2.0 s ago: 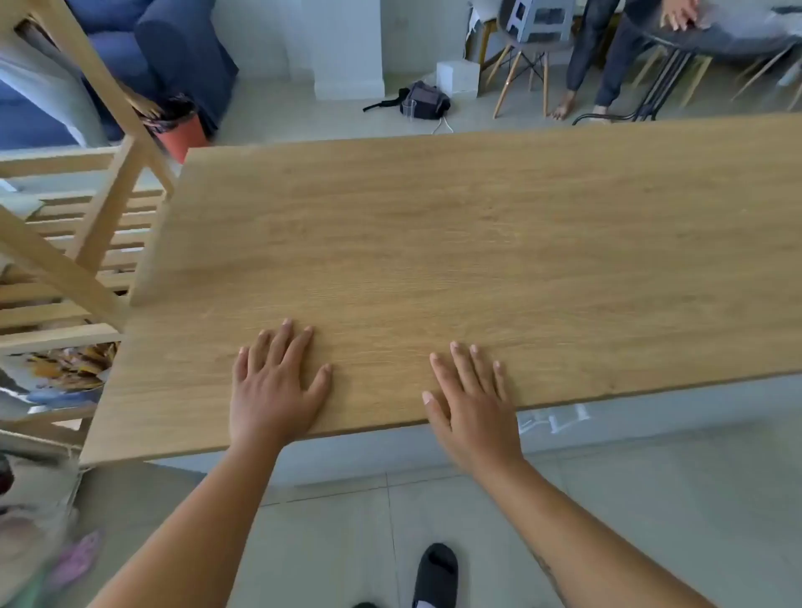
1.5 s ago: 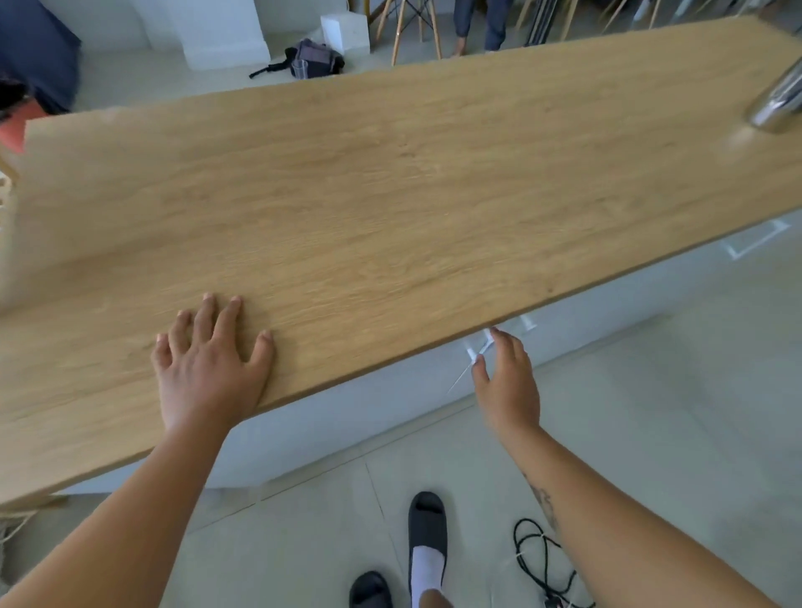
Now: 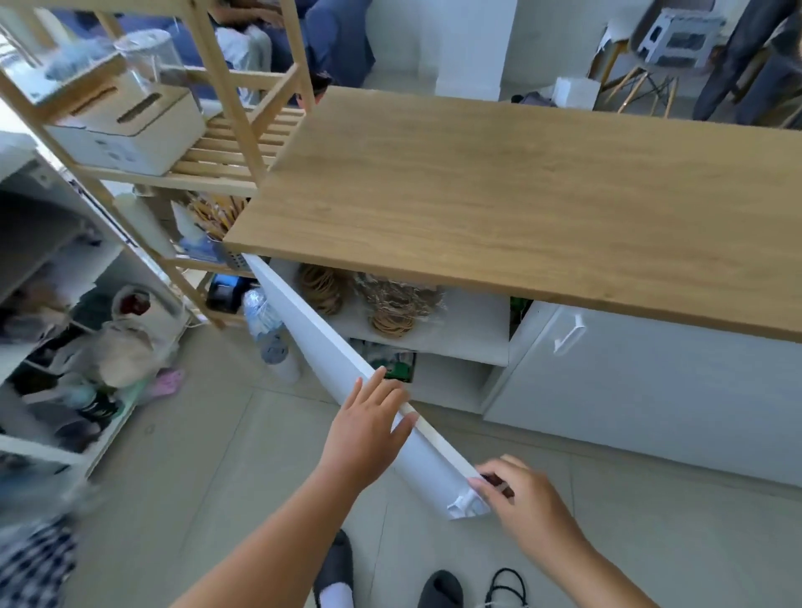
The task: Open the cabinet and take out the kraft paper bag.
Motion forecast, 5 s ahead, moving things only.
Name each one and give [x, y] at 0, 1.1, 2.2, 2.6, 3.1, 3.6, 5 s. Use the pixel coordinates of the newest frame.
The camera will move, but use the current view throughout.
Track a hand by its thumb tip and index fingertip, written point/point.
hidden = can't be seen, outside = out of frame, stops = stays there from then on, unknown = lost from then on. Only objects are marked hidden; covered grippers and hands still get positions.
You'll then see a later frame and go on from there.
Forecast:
white cabinet door: [357, 382] [230, 449] [228, 354] stops
large plastic-wrapped pack of kraft bags: [399, 305] [399, 305] [399, 305] [399, 305] [399, 305] [399, 305] [401, 327]
left hand: [416, 411]/[410, 398] [118, 573]/[94, 527] [225, 405]/[199, 372] [290, 366]/[276, 347] [322, 325]/[312, 318] [356, 293]/[350, 309] [388, 315]/[378, 334]
right hand: [474, 481]/[476, 494] [194, 455]/[153, 407] [286, 389]/[298, 348] [355, 359]/[379, 341] [416, 324]/[437, 332] [435, 298]/[457, 320] [427, 388]/[427, 383]

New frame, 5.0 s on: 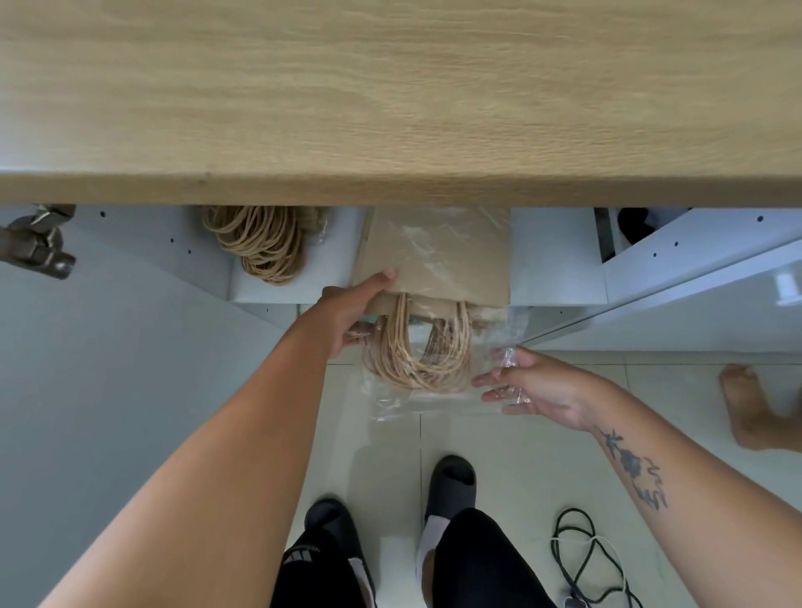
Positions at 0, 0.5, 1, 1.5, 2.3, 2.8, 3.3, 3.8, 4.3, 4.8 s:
large plastic-wrapped pack of kraft bags: [432, 288] [438, 295] [445, 369] [400, 595] outside outside outside outside outside outside
left hand: [401, 267]/[380, 295] [390, 288]/[387, 304] [387, 372]/[381, 369] outside unknown
right hand: [490, 379]/[486, 368] [480, 265]/[478, 289] [498, 357]/[490, 366] outside/[510, 534] unknown

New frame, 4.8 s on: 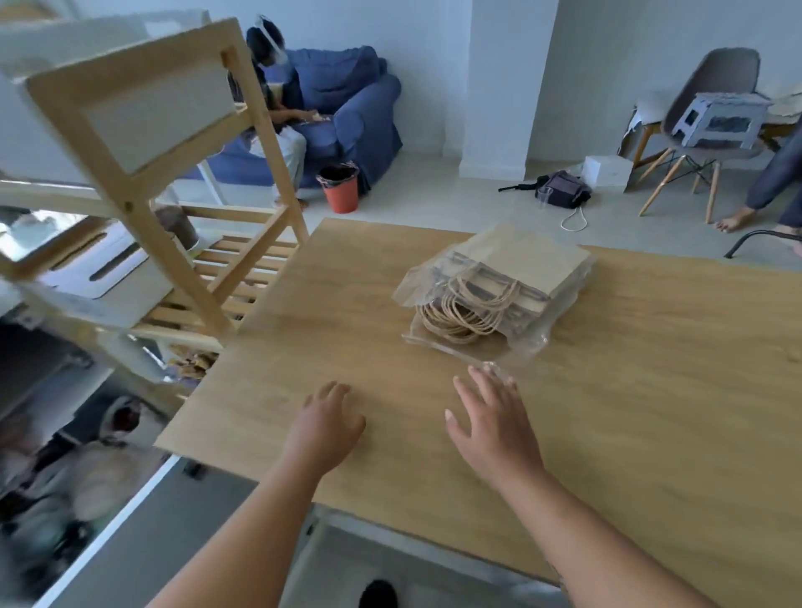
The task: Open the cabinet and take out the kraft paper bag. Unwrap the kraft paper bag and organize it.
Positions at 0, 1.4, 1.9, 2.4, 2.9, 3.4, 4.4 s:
small plastic-wrapped pack of kraft bags: [274, 474] [274, 474] [274, 474] [279, 461] [271, 503] [255, 526] outside
left hand: [363, 411]/[347, 386] [212, 558]/[213, 522] [271, 448]/[273, 458] [291, 449]/[303, 453] [283, 527]/[267, 498] [266, 569]/[268, 529] outside
right hand: [452, 420]/[462, 395] [277, 567]/[300, 529] [327, 442]/[346, 452] [324, 427]/[316, 446] [319, 459]/[315, 478] [306, 499]/[304, 504] outside

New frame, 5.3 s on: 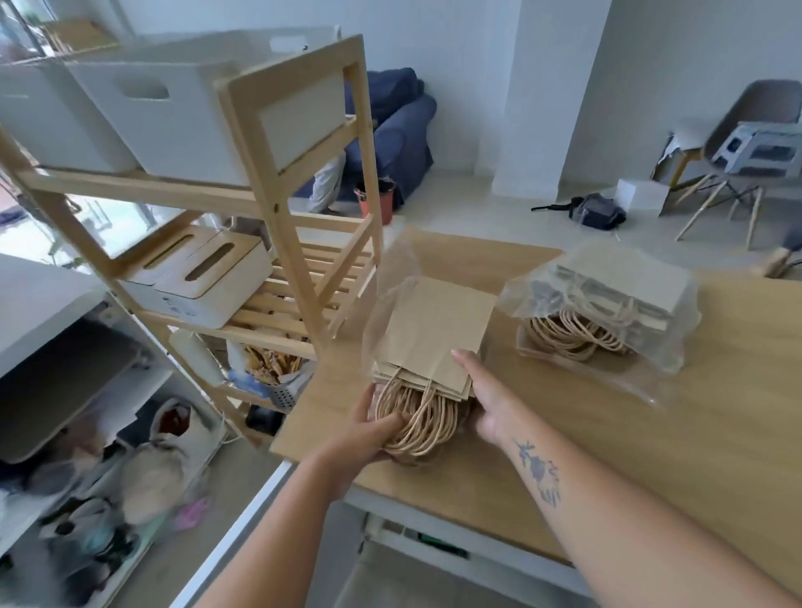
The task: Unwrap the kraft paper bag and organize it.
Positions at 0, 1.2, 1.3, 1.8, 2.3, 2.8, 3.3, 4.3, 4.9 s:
small plastic-wrapped pack of kraft bags: [426, 357] [430, 262] [430, 259] [426, 261] [426, 261] [423, 269] [425, 280] [426, 261] [426, 261]
loose stack of kraft paper bags: hidden hidden hidden hidden hidden [425, 231] [417, 239] [440, 255] [445, 272]
left hand: [412, 417]/[381, 382] [388, 228]/[401, 240] [386, 226]/[395, 240] [398, 261]/[392, 263] [402, 255]/[401, 266] [408, 269]/[403, 277] [397, 281]/[398, 282] [407, 290]/[403, 277] [406, 245]/[413, 268]
right hand: [445, 350]/[436, 368] [449, 239]/[473, 247] [453, 239]/[476, 245] [446, 244]/[454, 240] [445, 245]/[452, 254] [437, 247]/[440, 244] [426, 247]/[431, 258] [440, 264]/[443, 274] [449, 282]/[451, 290]

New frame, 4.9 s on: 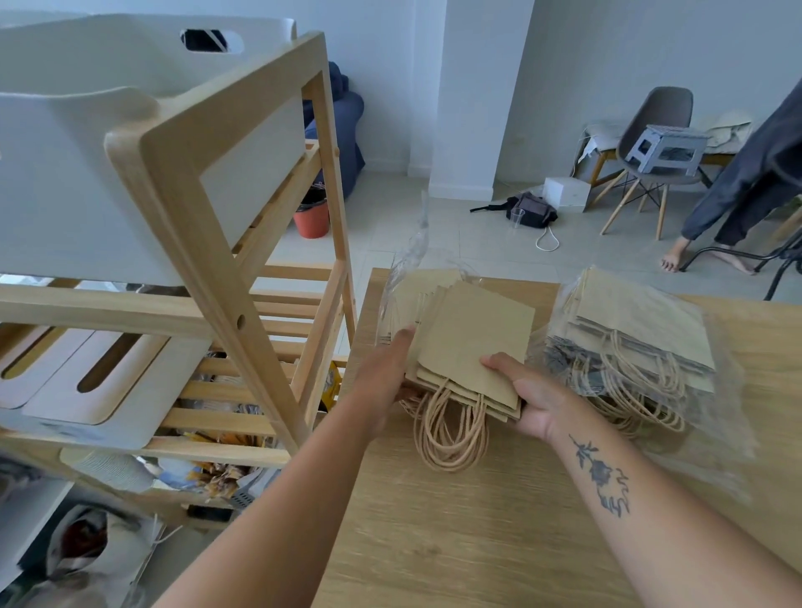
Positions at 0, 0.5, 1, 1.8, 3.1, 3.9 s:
loose stack of kraft paper bags: [469, 351] [471, 360] [527, 433] [582, 569] [554, 477] [539, 447]
left hand: [421, 325]/[426, 349] [446, 349]/[415, 358] [498, 437]/[485, 442] [553, 574]/outside [535, 497]/[504, 442] [525, 465]/[488, 390]
right hand: [474, 363]/[470, 364] [473, 378]/[472, 368] [549, 452]/[540, 434] outside/[651, 523] [575, 497]/[582, 448] [564, 461]/[563, 411]

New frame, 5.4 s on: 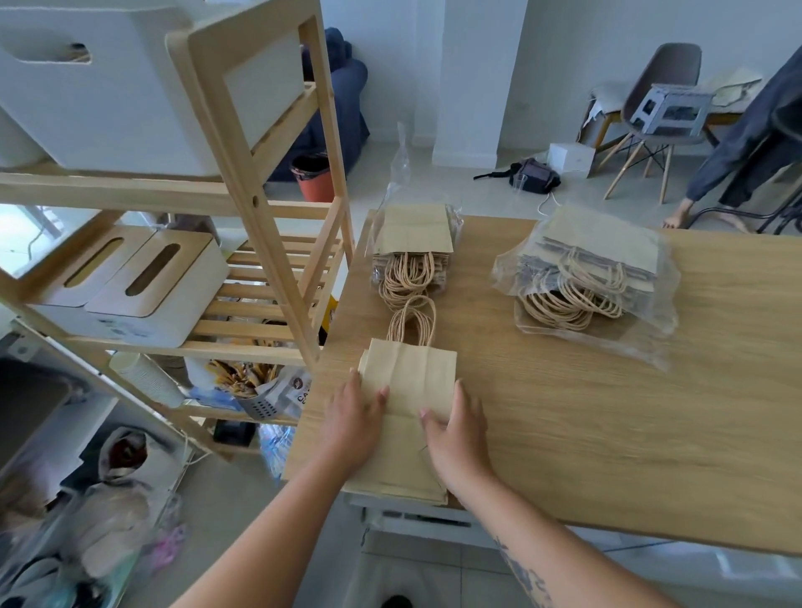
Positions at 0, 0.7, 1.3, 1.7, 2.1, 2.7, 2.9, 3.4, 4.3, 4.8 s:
loose stack of kraft paper bags: [403, 414] [463, 430] [501, 438] [514, 441] [499, 439] [499, 440] [501, 438] [509, 437] [448, 429] [457, 442]
left hand: [384, 386]/[359, 373] [482, 421]/[455, 373] [499, 441]/[493, 395] [494, 440]/[485, 394] [458, 419]/[429, 370] [476, 424]/[446, 378] [476, 424]/[447, 377] [398, 391]/[351, 373] [446, 373]/[401, 402] [456, 392]/[423, 404]
right hand: [424, 407]/[456, 377] [532, 425]/[541, 391] [515, 457]/[528, 401] [563, 445]/[581, 401] [549, 460]/[558, 412] [539, 458]/[551, 415] [538, 458]/[550, 410] [651, 457]/[656, 424] [457, 436]/[470, 391] [477, 418]/[514, 383]

